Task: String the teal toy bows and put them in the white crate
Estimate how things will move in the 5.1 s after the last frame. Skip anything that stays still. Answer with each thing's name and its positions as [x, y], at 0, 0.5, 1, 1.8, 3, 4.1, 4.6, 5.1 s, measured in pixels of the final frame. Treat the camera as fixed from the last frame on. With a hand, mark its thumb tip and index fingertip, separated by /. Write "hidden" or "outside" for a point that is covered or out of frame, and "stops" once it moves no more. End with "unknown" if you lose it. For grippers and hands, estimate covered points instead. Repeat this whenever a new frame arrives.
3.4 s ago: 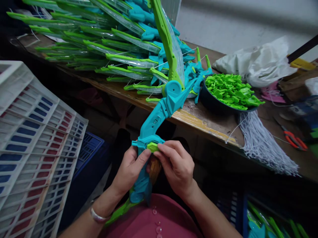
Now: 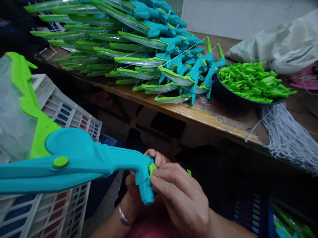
teal and green toy bow: [144, 172] [147, 172] [148, 170] [149, 167] [152, 158] hidden [172, 159] [177, 182]
small green plastic clip: [153, 170] [156, 170] [156, 167] [155, 163] [159, 156] hidden [169, 159] [177, 185]
white bowstring: [254, 128] [254, 128] [254, 128] [254, 128] [254, 128] [263, 129] [226, 136] [201, 158]
left hand: [130, 171]/[152, 157] [132, 169]/[149, 156] [135, 170]/[149, 155] [135, 167]/[147, 153] [138, 154]/[152, 146] unknown
right hand: [157, 189]/[143, 180] [139, 215]/[151, 169] [144, 199]/[153, 164] [145, 183]/[156, 160] [146, 179]/[158, 153] [240, 145]/[241, 145] [207, 158]/[199, 158] [193, 153]/[181, 154]

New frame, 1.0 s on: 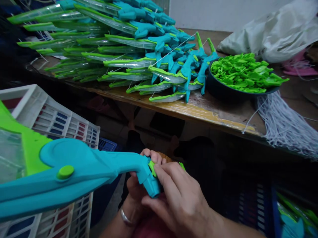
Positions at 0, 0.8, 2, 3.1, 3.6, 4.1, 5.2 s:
teal and green toy bow: [145, 172] [147, 169] [149, 159] hidden [170, 158] [177, 180] hidden
small green plastic clip: [152, 168] [153, 164] [155, 156] hidden [167, 159] [178, 183] hidden
white bowstring: [251, 118] [251, 118] [251, 118] [258, 119] [221, 130] [199, 154] [228, 166]
left hand: [132, 173]/[146, 156] [132, 170]/[144, 154] [134, 157]/[149, 147] unknown
right hand: [142, 201]/[149, 165] [143, 185]/[153, 161] [143, 181]/[154, 154] [238, 138]/[238, 138] [205, 154]/[198, 154] [192, 150]/[180, 152] [230, 147]/[226, 148]

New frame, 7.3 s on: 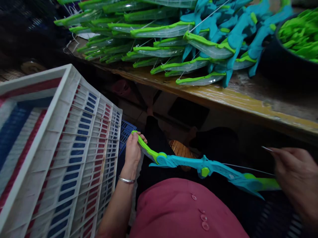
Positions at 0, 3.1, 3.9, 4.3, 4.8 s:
teal and green toy bow: [205, 167] [179, 189] [186, 188] [186, 190] [259, 201]
white bowstring: [246, 168] [183, 163] [186, 163] [241, 184] [279, 187]
left hand: [138, 130]/[140, 134] [174, 162]/[178, 161] [173, 155]/[175, 160] [173, 156]/[174, 159] [170, 156]/[172, 164]
right hand: [272, 152]/[260, 148] [192, 151]/[186, 154] [181, 166]/[177, 171] [173, 157]/[175, 162] [168, 162]/[177, 166]

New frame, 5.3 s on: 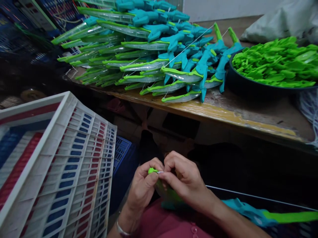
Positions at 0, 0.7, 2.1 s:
left hand: [158, 172]/[163, 175] [159, 164]/[162, 173] [161, 165]/[161, 173]

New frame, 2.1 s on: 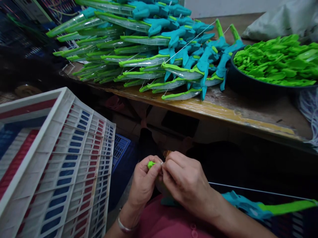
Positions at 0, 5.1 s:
teal and green toy bow: [234, 200] [198, 36]
right hand: [165, 167]/[167, 181] [267, 60]/[265, 61]

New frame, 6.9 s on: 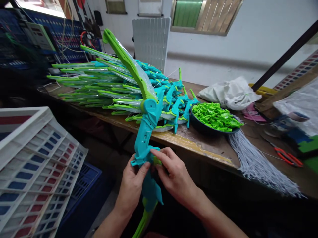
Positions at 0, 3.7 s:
teal and green toy bow: [144, 156] [116, 201]
small green plastic clip: [157, 160] [126, 198]
left hand: [149, 161]/[147, 154] [126, 182]/[126, 190]
right hand: [159, 163]/[149, 154] [136, 218]/[125, 201]

